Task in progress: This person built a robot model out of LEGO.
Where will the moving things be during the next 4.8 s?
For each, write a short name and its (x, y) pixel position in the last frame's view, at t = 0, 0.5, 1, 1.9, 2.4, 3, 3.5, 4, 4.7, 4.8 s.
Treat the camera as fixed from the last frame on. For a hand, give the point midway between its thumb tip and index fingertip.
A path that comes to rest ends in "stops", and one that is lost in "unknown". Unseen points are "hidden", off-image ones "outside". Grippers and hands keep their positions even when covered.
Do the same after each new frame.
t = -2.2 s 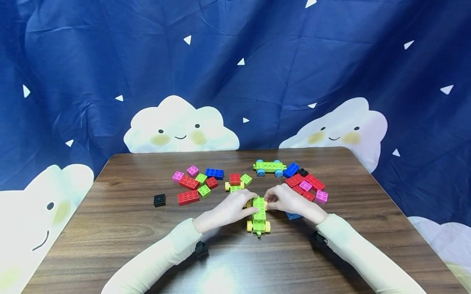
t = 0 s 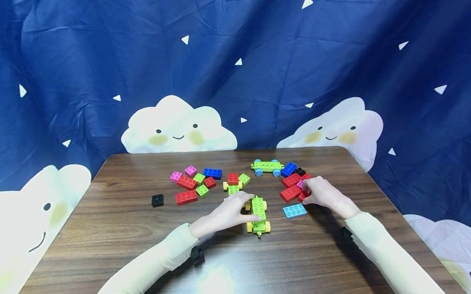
small red square brick: (303, 197) (305, 190) (287, 191) (270, 201) (267, 201) stops
right hand: (308, 197) (307, 191) (289, 192) (275, 203) (272, 202) stops

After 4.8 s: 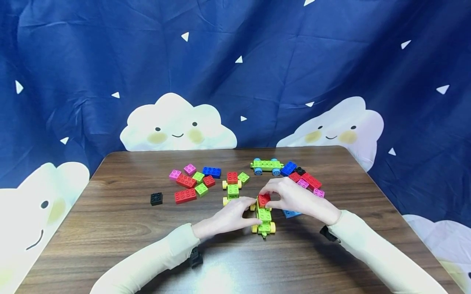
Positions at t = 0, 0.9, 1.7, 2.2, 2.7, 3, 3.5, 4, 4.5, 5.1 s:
green LEGO car with yellow wheels: (264, 217) (265, 216) (264, 217) (265, 218) (265, 217) (264, 217) (264, 217) (263, 210) (263, 205) (261, 196)
small red square brick: (263, 199) (263, 198) (263, 200) (263, 200) (263, 200) (264, 200) (264, 200) (263, 194) (263, 189) (261, 181)
left hand: (266, 213) (267, 213) (267, 213) (266, 214) (266, 213) (266, 203) (269, 199) (269, 193) (268, 187) (266, 180)
right hand: (268, 201) (267, 201) (268, 201) (273, 201) (273, 201) (273, 201) (283, 201) (296, 208) (297, 212) (297, 213)

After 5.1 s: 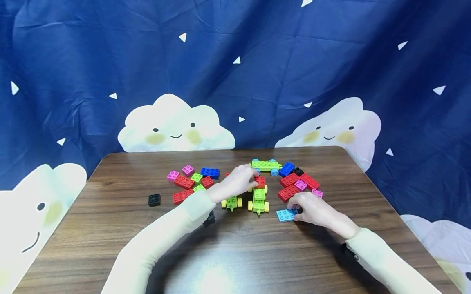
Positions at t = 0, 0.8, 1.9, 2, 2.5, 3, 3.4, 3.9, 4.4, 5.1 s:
light blue flat LEGO plate: (287, 215) (282, 217) (264, 220) (262, 220) (259, 221) (259, 221) (259, 220) (258, 221) (253, 223) (243, 224)
long red LEGO brick: (182, 196) (182, 196) (182, 196) (182, 196) (182, 196) (182, 196) (184, 195) (185, 197) (195, 210) (216, 224)
left hand: (264, 181) (263, 177) (261, 173) (256, 169) (207, 175) (192, 194) (193, 196) (193, 197) (204, 209) (227, 224)
right hand: (296, 214) (291, 216) (274, 220) (271, 221) (269, 221) (268, 221) (268, 221) (268, 222) (263, 224) (254, 225)

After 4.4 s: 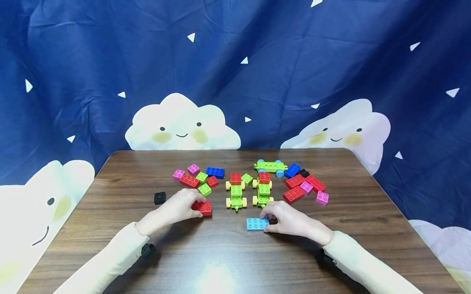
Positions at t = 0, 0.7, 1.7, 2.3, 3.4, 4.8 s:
light blue flat LEGO plate: (258, 224) (248, 225) stops
long red LEGO brick: (202, 209) (222, 224) (235, 222) stops
left hand: (209, 209) (231, 224) (244, 223) stops
right hand: (267, 225) (258, 226) stops

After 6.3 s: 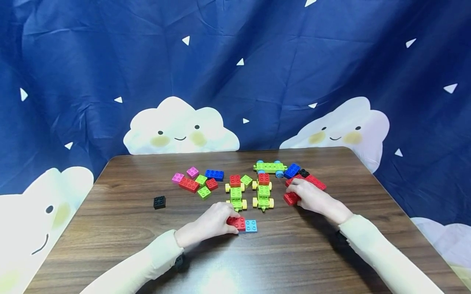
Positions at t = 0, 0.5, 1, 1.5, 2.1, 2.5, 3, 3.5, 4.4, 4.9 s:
long red LEGO brick: (293, 197) (289, 199) (266, 218) (255, 223) stops
right hand: (298, 198) (293, 202) (267, 219) (255, 224) (256, 225) (256, 226) (254, 225) stops

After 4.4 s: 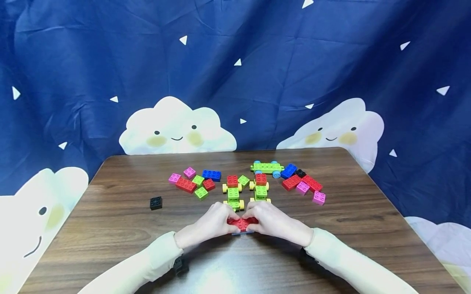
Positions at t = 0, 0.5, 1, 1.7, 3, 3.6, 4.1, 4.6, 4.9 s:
light blue flat LEGO plate: (242, 234) (242, 233) (239, 234) (238, 234) (242, 234) (249, 219) (253, 197) (249, 185) (246, 183)
long red LEGO brick: (233, 225) (233, 224) (229, 227) (230, 227) (231, 227) (239, 212) (244, 188) (239, 176) (236, 176)
long red LEGO brick: (251, 224) (251, 223) (249, 224) (250, 224) (251, 224) (260, 210) (264, 188) (258, 176) (254, 174)
left hand: (246, 227) (246, 227) (236, 200) (238, 180) (233, 182) stops
right hand: (249, 225) (249, 225) (250, 224) (249, 225) (251, 224) (260, 211) (264, 189) (260, 175) (257, 175)

